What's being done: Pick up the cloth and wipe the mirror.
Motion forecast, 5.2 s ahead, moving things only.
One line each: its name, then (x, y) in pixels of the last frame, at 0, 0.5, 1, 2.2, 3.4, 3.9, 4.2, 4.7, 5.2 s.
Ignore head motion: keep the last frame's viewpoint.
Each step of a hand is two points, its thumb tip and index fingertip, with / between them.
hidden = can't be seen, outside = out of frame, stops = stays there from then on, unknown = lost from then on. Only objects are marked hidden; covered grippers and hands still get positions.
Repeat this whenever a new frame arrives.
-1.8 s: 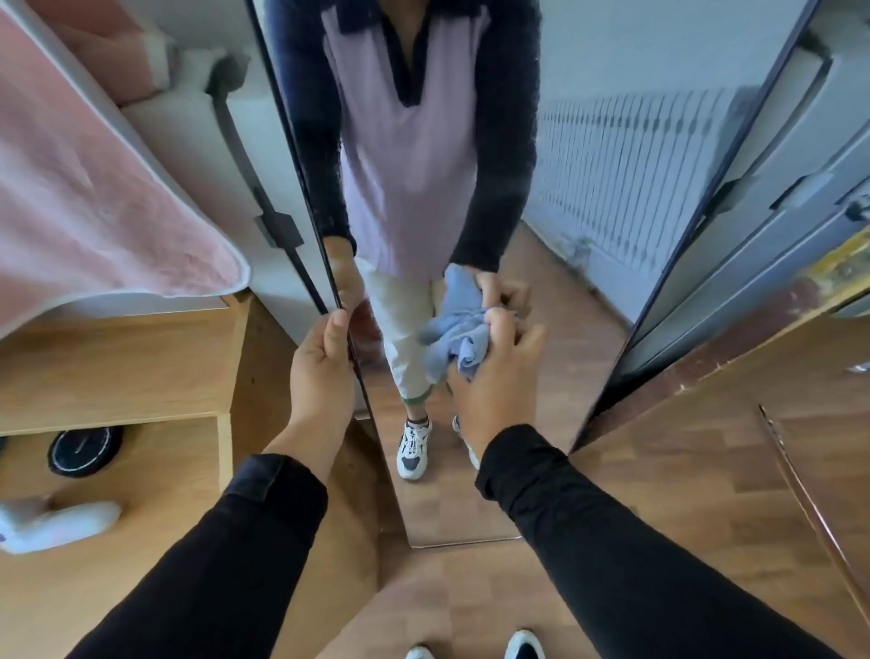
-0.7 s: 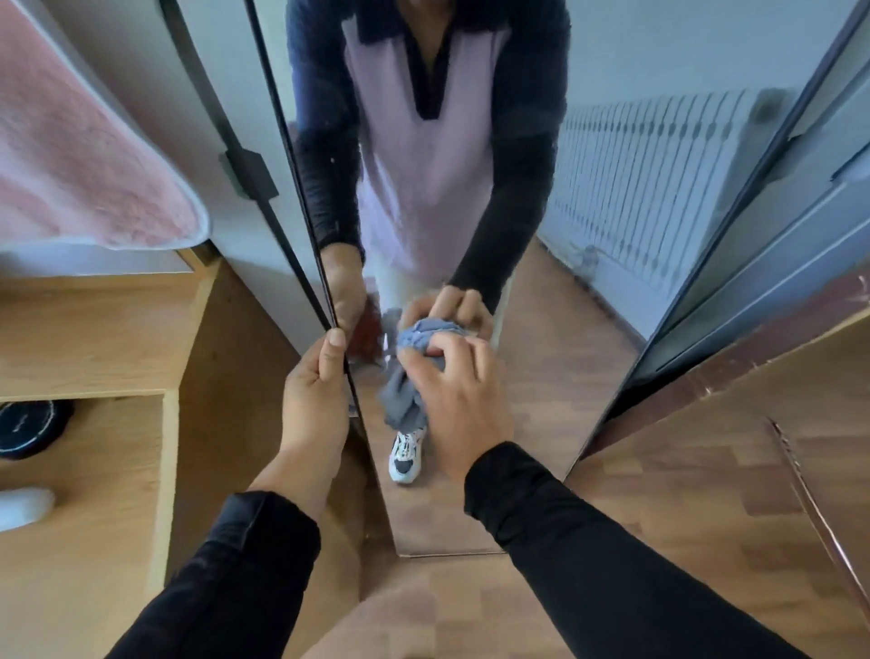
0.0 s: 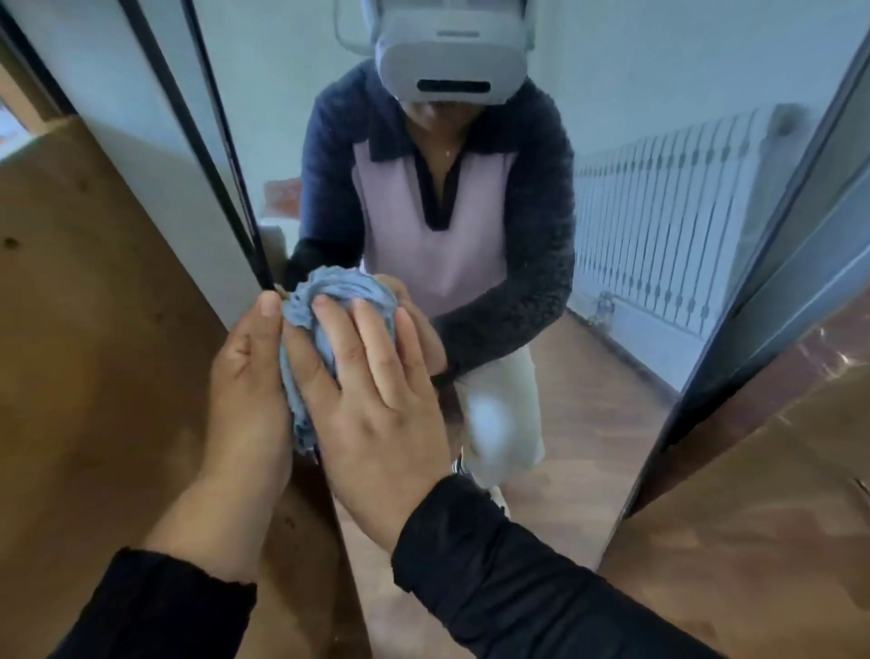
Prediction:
light blue cloth: (329, 333) (344, 351) (470, 357) (505, 423) (597, 465) (549, 478) (556, 481) (567, 486) (570, 483)
full-length mirror with black frame: (483, 299) (484, 355) (486, 343) (485, 396) (473, 431) (455, 361) (459, 379) (467, 423) (466, 465)
left hand: (269, 296)/(315, 306) (271, 302)/(313, 307) (273, 309)/(307, 342) (310, 376)/(327, 402) (330, 493)/(360, 501) (242, 510)/(264, 498) unknown
right hand: (320, 382)/(309, 312) (358, 387)/(327, 328) (430, 417)/(458, 338) (516, 470)/(506, 406) (580, 494)/(617, 450) (549, 512)/(564, 458) unknown

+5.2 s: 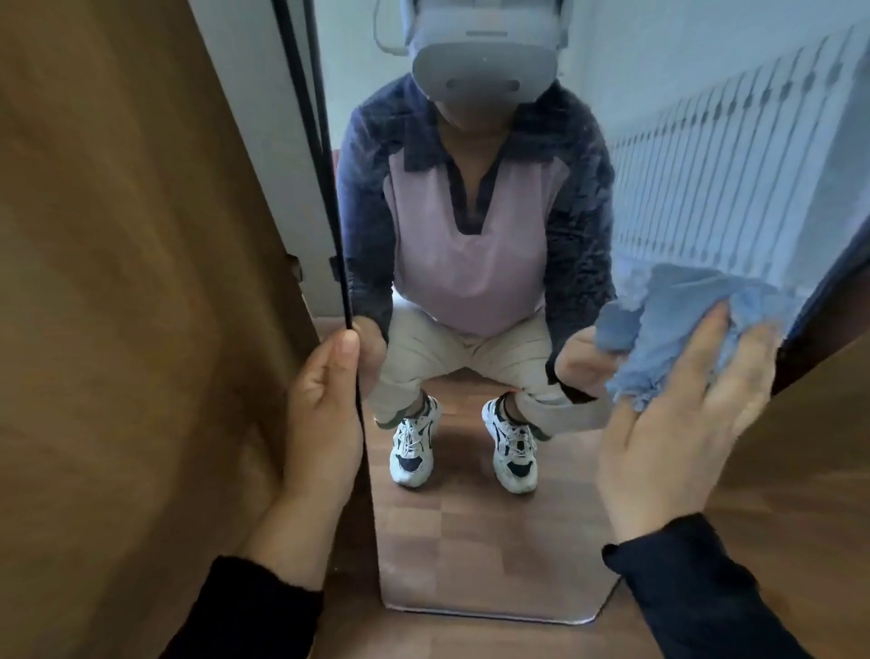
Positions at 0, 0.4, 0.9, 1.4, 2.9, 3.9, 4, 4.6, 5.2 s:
light blue cloth: (680, 326) (600, 359) (487, 397) (399, 385) (595, 416) (622, 419) (625, 419) (587, 427) (522, 450)
full-length mirror with black frame: (537, 279) (537, 299) (543, 291) (543, 289) (540, 312) (543, 337) (544, 340) (542, 330) (535, 334)
left hand: (348, 328)/(382, 337) (347, 331)/(389, 340) (351, 336)/(382, 344) (346, 337)/(381, 340) (339, 337)/(375, 349) (341, 332)/(382, 336) (341, 334)/(381, 334) (348, 353)/(388, 348) (347, 371)/(367, 359)
right hand: (642, 382)/(738, 314) (590, 407)/(625, 332) (493, 445)/(483, 379) (400, 460)/(370, 391) (556, 452)/(628, 387) (603, 464)/(639, 393) (601, 457)/(647, 395) (590, 451)/(593, 400) (530, 468)/(531, 423)

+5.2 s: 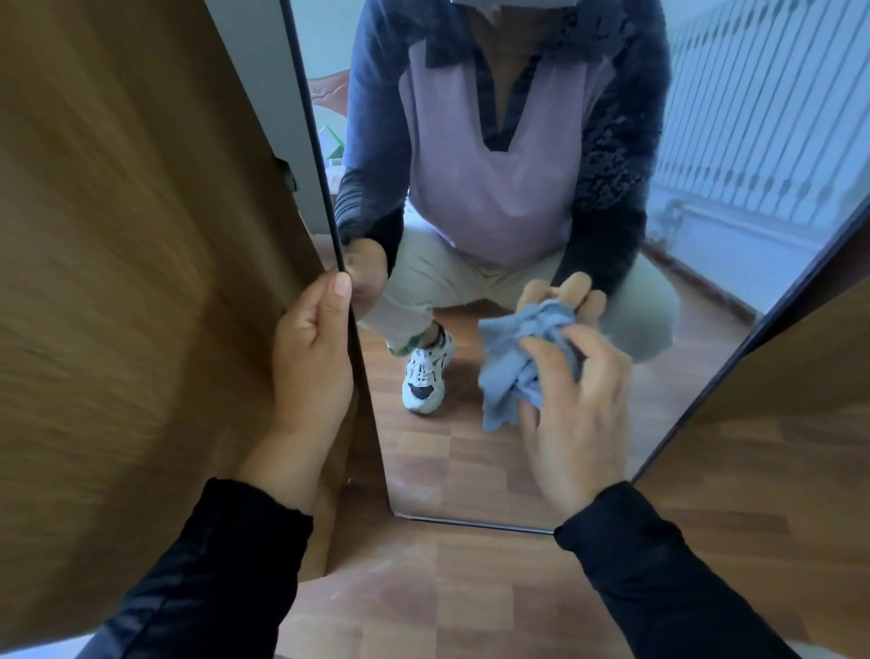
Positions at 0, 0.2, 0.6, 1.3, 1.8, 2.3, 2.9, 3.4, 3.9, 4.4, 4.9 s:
light blue cloth: (525, 364) (551, 327) (492, 367) (438, 376) (389, 348) (447, 386) (474, 402) (531, 421) (574, 429) (587, 438) (603, 444)
full-length mirror with black frame: (544, 238) (545, 240) (547, 247) (543, 242) (532, 255) (537, 260) (537, 275) (535, 270) (534, 278) (534, 278) (532, 293)
left hand: (338, 276)/(361, 267) (342, 279)/(365, 264) (342, 284)/(364, 269) (349, 293)/(378, 281) (346, 297)/(380, 301) (347, 305)/(374, 311) (351, 320)/(370, 301) (353, 320)/(371, 301) (351, 322)/(363, 303) (347, 322)/(349, 300) (356, 325)/(385, 321)
right hand: (532, 383)/(535, 336) (540, 369)/(593, 287) (507, 388)/(503, 348) (451, 401)/(449, 364) (384, 363)/(379, 345) (453, 404)/(466, 370) (470, 424)/(495, 391) (534, 442)/(562, 414) (580, 451)/(609, 427) (586, 460)/(626, 441) (609, 460)/(628, 457)

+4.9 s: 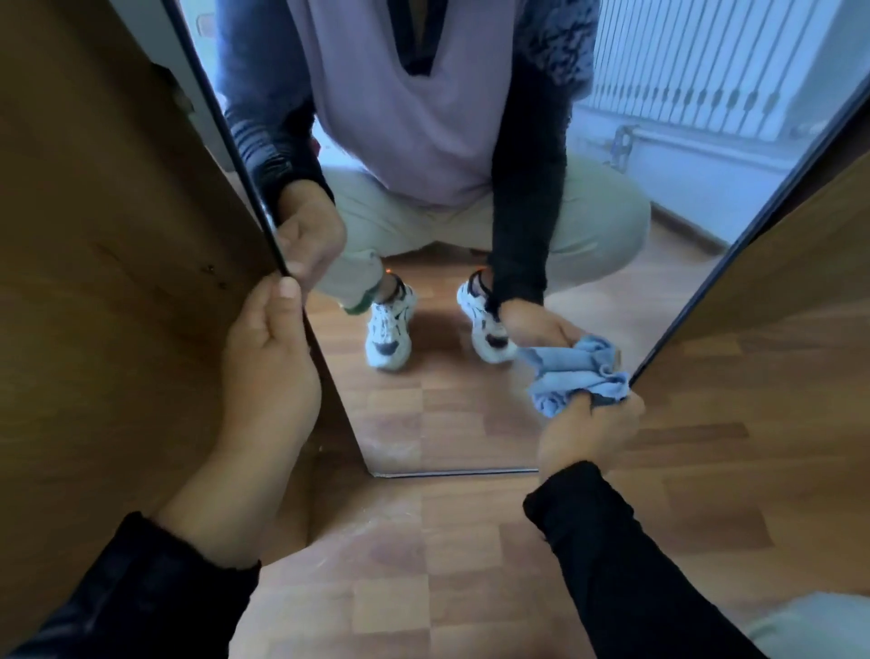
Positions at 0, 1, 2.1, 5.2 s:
light blue cloth: (579, 378) (439, 411) (390, 432) (567, 442)
full-length mirror with black frame: (496, 211) (482, 227) (492, 265) (477, 272)
left hand: (286, 272)/(320, 261) (295, 278)/(331, 282) (320, 367)/(336, 364) (337, 395)/(344, 386)
right hand: (587, 393)/(605, 387) (449, 413)/(435, 419) (376, 439)/(382, 422) (573, 445)/(571, 436)

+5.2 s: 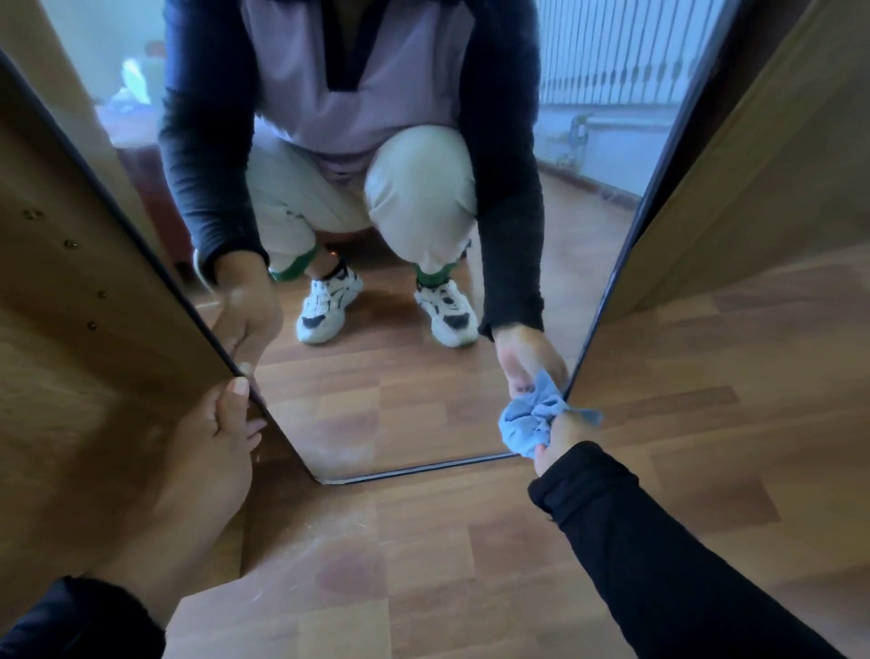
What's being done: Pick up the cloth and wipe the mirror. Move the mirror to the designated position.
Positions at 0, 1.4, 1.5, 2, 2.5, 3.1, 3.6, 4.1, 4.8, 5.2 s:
light blue cloth: (536, 419) (440, 300) (490, 254) (508, 133) outside outside outside hidden hidden hidden
full-length mirror with black frame: (401, 217) (382, 121) (383, 118) (364, 3) outside outside hidden hidden hidden hidden
left hand: (234, 373)/(250, 365) (140, 257)/(172, 241) (145, 259)/(171, 241) (158, 263)/(181, 251) outside outside unknown
right hand: (542, 421)/(539, 410) (455, 293)/(443, 282) (534, 245)/(505, 231) (541, 150)/(537, 71) outside outside outside unknown

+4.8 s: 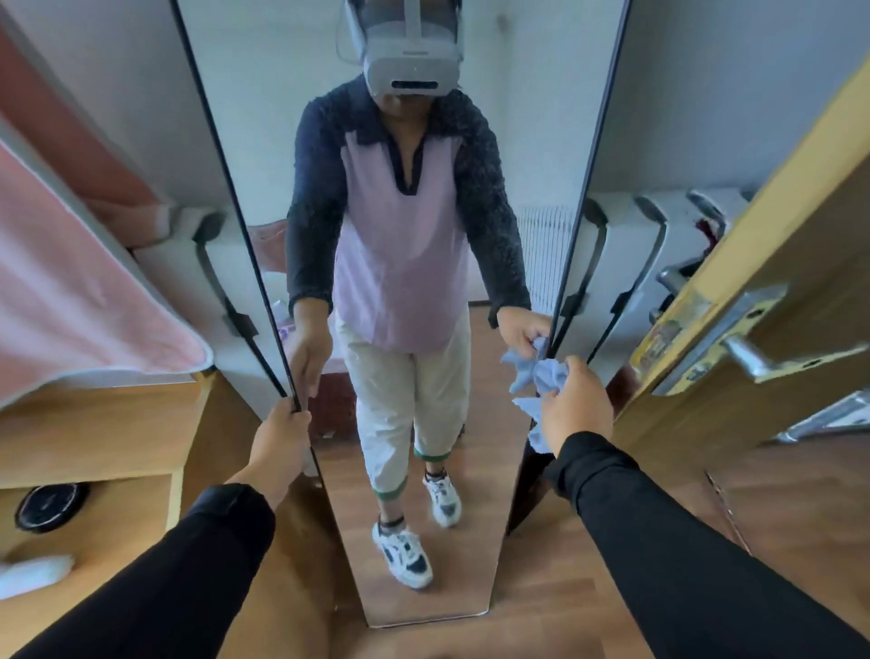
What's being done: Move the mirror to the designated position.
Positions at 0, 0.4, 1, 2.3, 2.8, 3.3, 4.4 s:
light blue cloth: (541, 391) (544, 382) (554, 397) outside outside hidden hidden
full-length mirror with black frame: (415, 279) (404, 258) (402, 236) (584, 342) outside hidden hidden
left hand: (301, 412)/(305, 405) (298, 402)/(306, 401) (296, 389)/(301, 384) (338, 558)/(350, 558) (587, 563)/(579, 556) outside unknown
right hand: (559, 392)/(559, 375) (559, 353)/(561, 351) (544, 366)/(543, 366) outside outside unknown

